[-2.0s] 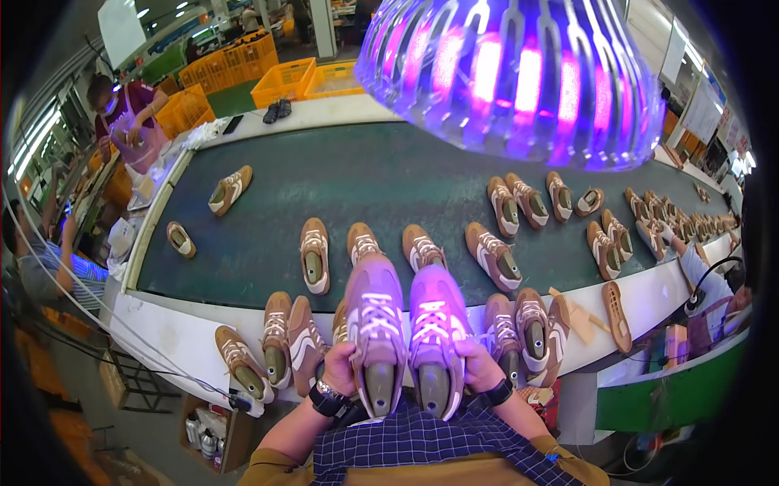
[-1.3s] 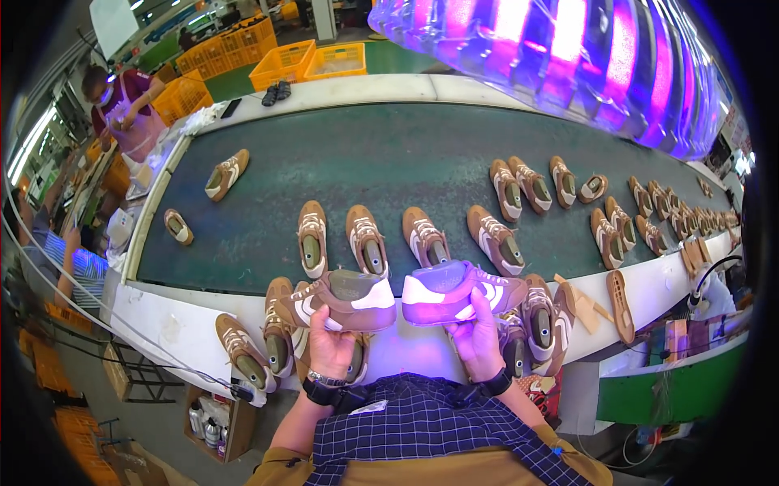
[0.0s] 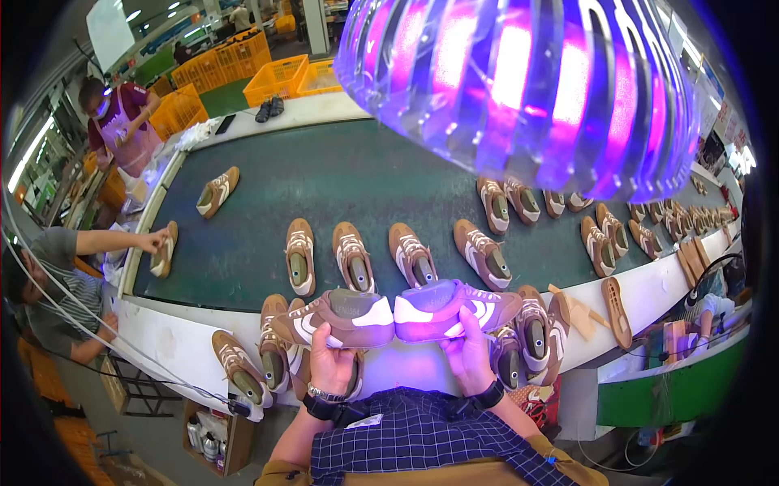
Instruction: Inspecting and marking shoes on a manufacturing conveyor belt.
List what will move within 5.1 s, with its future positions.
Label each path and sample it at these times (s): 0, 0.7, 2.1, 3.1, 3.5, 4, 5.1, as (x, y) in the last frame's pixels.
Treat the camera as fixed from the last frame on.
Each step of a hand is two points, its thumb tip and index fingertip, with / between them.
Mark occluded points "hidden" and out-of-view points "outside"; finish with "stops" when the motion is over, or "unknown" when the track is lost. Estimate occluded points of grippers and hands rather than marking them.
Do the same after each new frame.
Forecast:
brown sneaker with white stripe: (337, 321) (340, 323) (383, 328) stops
brown sneaker with white stripe: (453, 311) (453, 309) (421, 344) (464, 333) (494, 336) (494, 336) hidden
brown sneaker with white stripe: (301, 256) (301, 256) (301, 256) (301, 256) (301, 256) (287, 256) (228, 333)
left hand: (324, 324)/(334, 314) (323, 328)/(330, 312) (424, 373)/(422, 306) (459, 399)/(480, 364) (337, 299)/(325, 284) (295, 277)/(273, 264) (229, 370)/(210, 335)
right hand: (466, 310)/(456, 300) (464, 309)/(461, 295) (448, 321)/(416, 319) (481, 351)/(463, 341) (513, 357)/(521, 348) (509, 340)/(518, 333) (415, 297)/(422, 284)

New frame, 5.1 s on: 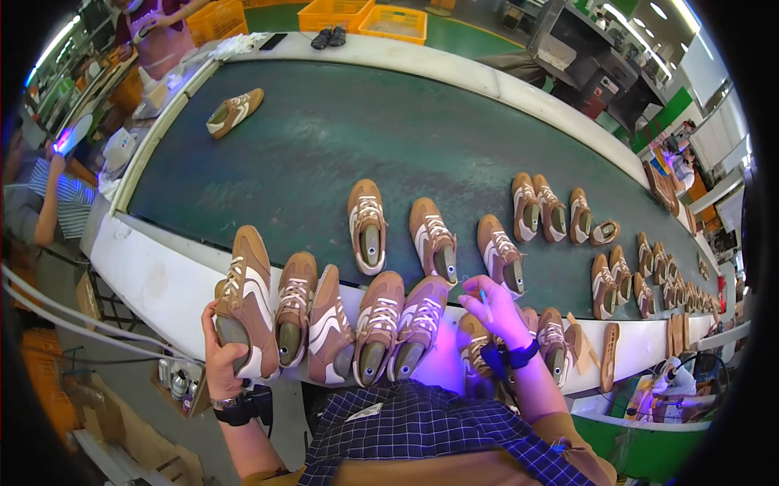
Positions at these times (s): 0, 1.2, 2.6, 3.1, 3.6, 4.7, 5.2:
brown sneaker with white stripe: hidden hidden (518, 347) (520, 312) (493, 344) (537, 323) (534, 321)
brown sneaker with white stripe: (247, 304) (262, 329) (273, 337) stops
brown sneaker with white stripe: (368, 226) (378, 220) (398, 325) (428, 314) (442, 332) (419, 293) (423, 293)
thin white marking pen: (483, 296) hidden hidden (562, 366) hidden hidden hidden
left hand: (242, 349)/(220, 298) (263, 350)/(245, 320) (371, 323)/(406, 324) (407, 320)/(452, 318) (416, 320)/(450, 321) (409, 297)/(414, 278) (412, 296)/(419, 280)
right hand: (461, 299)/(467, 285) (391, 225)/(389, 221) (527, 364)/(530, 342) (542, 390)/(549, 320) (515, 363)/(491, 330) (554, 327)/(538, 314) (550, 327)/(532, 311)

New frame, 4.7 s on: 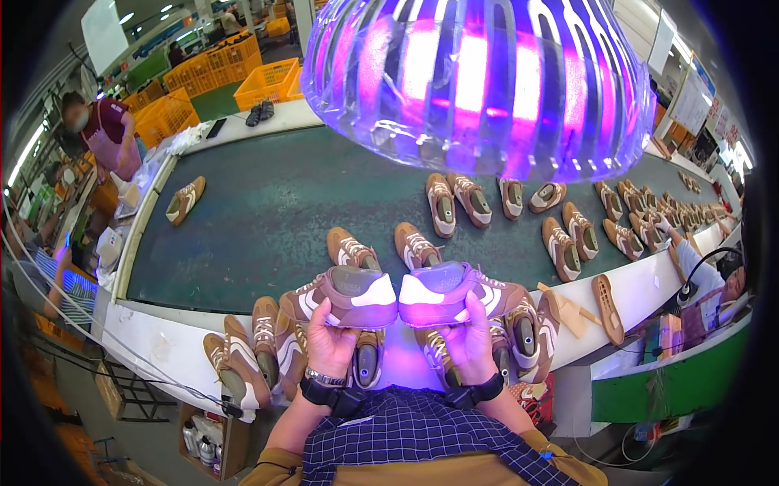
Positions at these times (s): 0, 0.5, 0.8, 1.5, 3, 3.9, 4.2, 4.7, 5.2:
brown sneaker with white stripe: (458, 295) (456, 295) (457, 298) (460, 312) hidden (476, 340) stops
brown sneaker with white stripe: (342, 299) (345, 297) (340, 300) (343, 315) (289, 350) (300, 350) (295, 347) (301, 338) (301, 338)
brown sneaker with white stripe: (352, 252) (352, 252) (352, 252) (352, 252) (343, 255) (357, 312) (337, 338) (339, 324) (339, 324)
left hand: (326, 301)/(334, 287) (329, 300)/(337, 288) (328, 303)/(336, 293) (322, 317)/(333, 300) (300, 381)/(280, 355) (288, 374)/(262, 348) (343, 383)/(325, 341) (340, 365)/(321, 322) (428, 290)/(415, 266)
right hand: (473, 293)/(457, 286) (471, 295)/(453, 287) (468, 298)/(451, 289) (482, 302)/(463, 295) (343, 275)/(359, 243) (347, 320)/(359, 299) (336, 349)/(346, 328) (570, 264)/(563, 262) (467, 199)/(468, 201)

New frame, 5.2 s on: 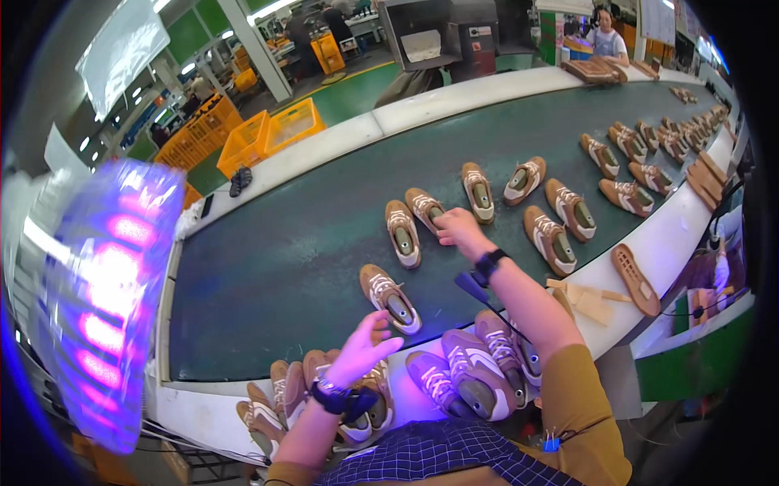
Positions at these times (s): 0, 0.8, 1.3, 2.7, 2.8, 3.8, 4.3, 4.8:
brown sneaker with white stripe: (389, 299) (378, 302) (347, 311) (346, 396) (347, 397) (372, 395) (367, 416) (355, 396)
brown sneaker with white stripe: (403, 233) (394, 236) (419, 283) (416, 374) (419, 374) (387, 411) (370, 418) (350, 426)
left hand: (400, 341)/(389, 315) (389, 307)/(377, 302) (340, 348)/(355, 318) (342, 413)/(331, 376) (346, 416)/(332, 377) (354, 378)/(356, 371) (358, 447)/(367, 393) (345, 439)/(355, 388)
right hand: (436, 223)/(441, 222) (397, 241)/(403, 237) (453, 296)/(427, 277) (442, 364)/(418, 364) (443, 364)/(420, 363) (390, 392)/(393, 346) (362, 369)/(364, 347) (378, 376)/(360, 384)

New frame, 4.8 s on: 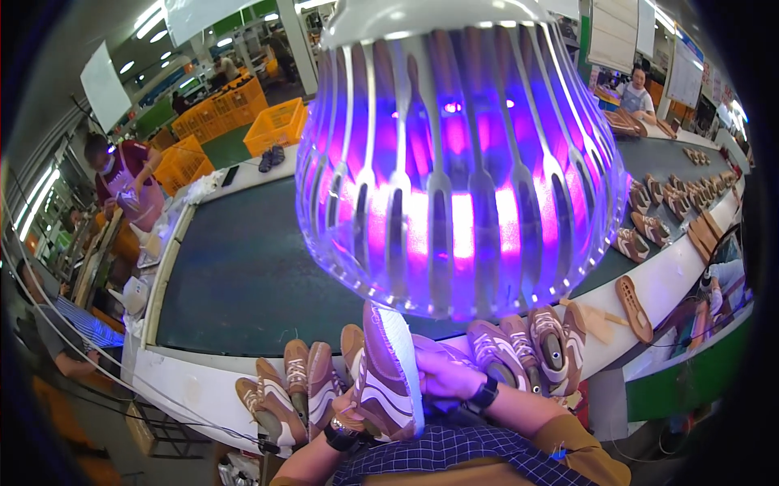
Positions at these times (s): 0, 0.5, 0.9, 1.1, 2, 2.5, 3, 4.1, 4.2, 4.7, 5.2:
brown sneaker with white stripe: (389, 372) (367, 383) (389, 392) (392, 399) (399, 399) (411, 377) stops
thin white marking pen: hidden hidden hidden hidden hidden hidden (490, 300) (427, 293) (428, 293) (434, 298) (442, 307)
left hand: (367, 420)/(381, 369) (340, 382)/(361, 321) (373, 421)/(407, 343) (390, 433)/(414, 359) (389, 430)/(423, 373) (404, 416)/(434, 371) (417, 411)/(416, 358) (417, 413)/(412, 356) stops
right hand: (418, 352)/(396, 360) (400, 415)/(382, 404) (371, 383)/(355, 391) (365, 388)/(351, 397) (382, 385)/(365, 390) (401, 365)/(384, 366) (469, 312)/(457, 309) (419, 293)/(413, 300) (418, 294)/(412, 298) (425, 297)/(419, 300) (432, 306)/(425, 311)

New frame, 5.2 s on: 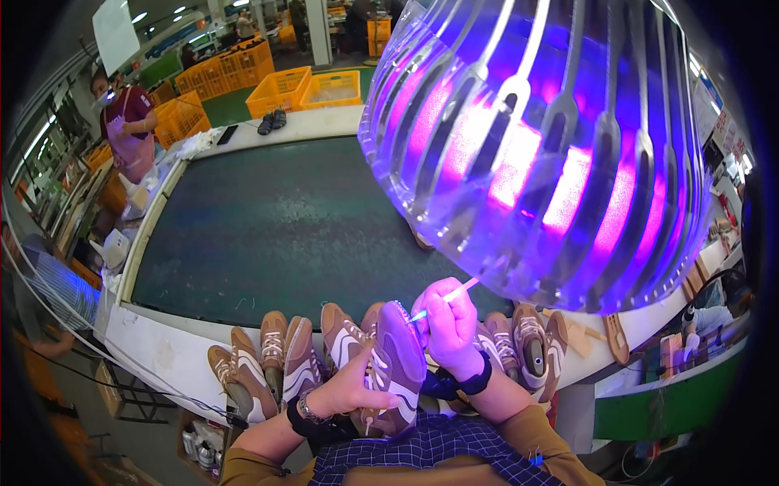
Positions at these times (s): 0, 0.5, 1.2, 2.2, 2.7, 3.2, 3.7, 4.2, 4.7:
thin white marking pen: (443, 300) (448, 310) (449, 312) (443, 323) (430, 334) (423, 340) (423, 345) (449, 319) (441, 310)
left hand: (399, 402)/(397, 345) (395, 400)/(397, 345) (395, 398)/(396, 347) (394, 396)/(399, 350) (393, 394)/(398, 350) (392, 395)/(398, 349) (391, 393)/(397, 350) stops
right hand: (434, 297)/(424, 302) (435, 311)/(427, 316) (433, 314)/(426, 317) (434, 321)/(429, 325) (432, 323)/(426, 330) (433, 322)/(428, 329) (431, 331)/(427, 339) (438, 320)/(432, 319) (424, 313)/(419, 316)

